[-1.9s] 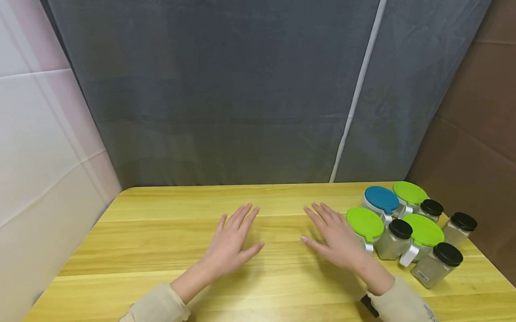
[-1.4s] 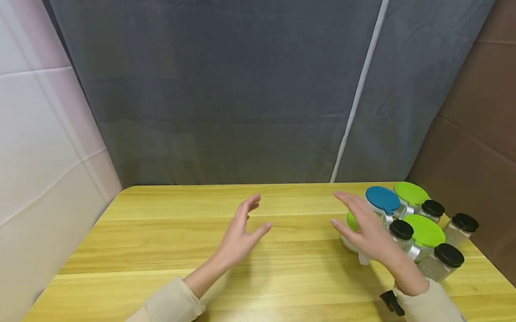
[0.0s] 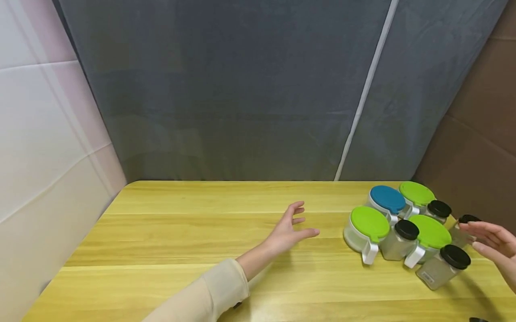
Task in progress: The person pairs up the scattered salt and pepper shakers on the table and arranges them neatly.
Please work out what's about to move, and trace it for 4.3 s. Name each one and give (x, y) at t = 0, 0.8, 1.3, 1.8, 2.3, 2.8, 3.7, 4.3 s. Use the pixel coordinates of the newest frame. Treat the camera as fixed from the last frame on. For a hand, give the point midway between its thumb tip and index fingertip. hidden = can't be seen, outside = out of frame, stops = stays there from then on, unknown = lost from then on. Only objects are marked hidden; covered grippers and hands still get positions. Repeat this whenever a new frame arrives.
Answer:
black-capped clear shaker: (443, 267) (443, 267) (443, 267) (443, 267) (443, 267) (447, 268) (448, 267) (459, 262)
left hand: (299, 215) (321, 221) (331, 226) (338, 225) (344, 223) (349, 225) stops
right hand: (455, 229) (448, 253) (446, 260) (432, 255) (436, 261) (441, 261) (440, 260) (450, 251)

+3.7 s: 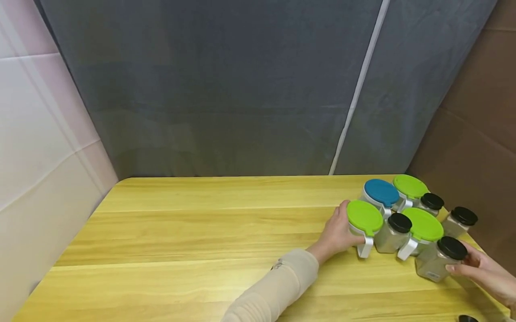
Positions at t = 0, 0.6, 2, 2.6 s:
green-lidded seasoning pot: (364, 224) (362, 226) (315, 206) (288, 193)
black-capped clear shaker: (440, 259) (450, 255) (469, 210) (441, 189)
left hand: (346, 219) (344, 221) (300, 199) (275, 187)
right hand: (433, 252) (442, 244) (463, 201) (431, 181)

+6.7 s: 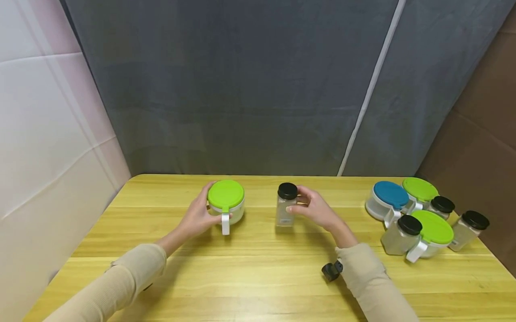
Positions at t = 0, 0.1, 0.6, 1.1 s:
black-capped clear shaker: (286, 204) (283, 205) (274, 205) (267, 203)
right hand: (276, 200) (273, 200) (264, 200) (258, 199)

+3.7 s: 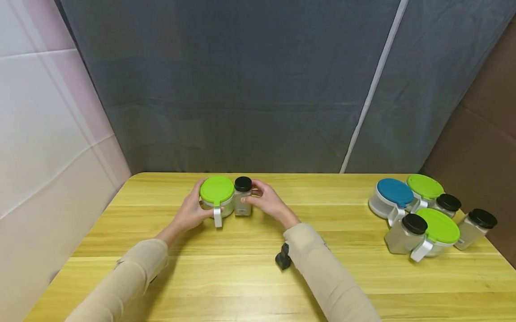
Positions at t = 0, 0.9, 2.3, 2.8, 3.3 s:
left hand: (205, 193) (204, 192) (197, 193) (191, 184) (206, 172)
right hand: (233, 191) (232, 191) (236, 189) (250, 183) (269, 179)

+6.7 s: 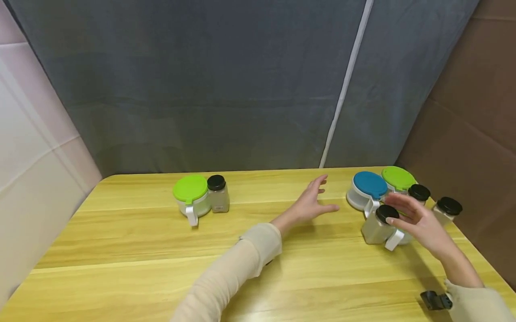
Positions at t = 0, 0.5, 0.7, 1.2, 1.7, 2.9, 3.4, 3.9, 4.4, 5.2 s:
blue-lidded seasoning pot: (367, 191) (367, 191) (367, 191) (367, 191) (368, 190) (371, 190) (370, 193) (367, 195) (361, 195) (341, 197)
black-capped clear shaker: (379, 224) (379, 224) (379, 224) (379, 224) (372, 229) (371, 228) (371, 229) (370, 230) (369, 232) (366, 237)
left hand: (321, 190) (326, 189) (328, 189) (341, 190) (346, 188) (353, 186) (353, 188) (350, 191) (345, 190) (325, 190)
right hand: (376, 206) (371, 208) (368, 210) (361, 217) (357, 221) (356, 225) (354, 226) (354, 228) stops

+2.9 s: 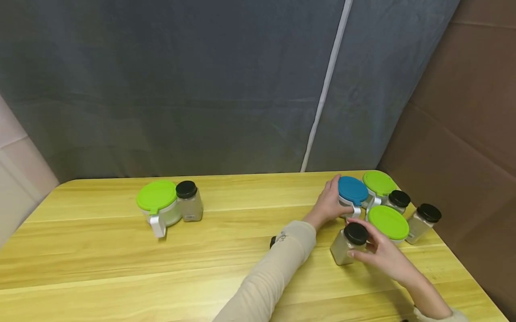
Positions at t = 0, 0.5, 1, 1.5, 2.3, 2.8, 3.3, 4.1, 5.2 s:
blue-lidded seasoning pot: (352, 196) (351, 199) (348, 202) (341, 202) (320, 205) (304, 209) (287, 219) (260, 220) (238, 214)
black-capped clear shaker: (348, 244) (348, 246) (347, 247) (347, 249) (343, 255) (341, 256) (339, 256) (328, 248) (304, 227)
left hand: (335, 191) (334, 194) (331, 196) (325, 195) (305, 196) (290, 200) (274, 208) (248, 209) (226, 204)
right hand: (336, 234) (334, 235) (333, 237) (333, 238) (333, 240) (334, 237) (333, 233) (324, 224) (303, 209)

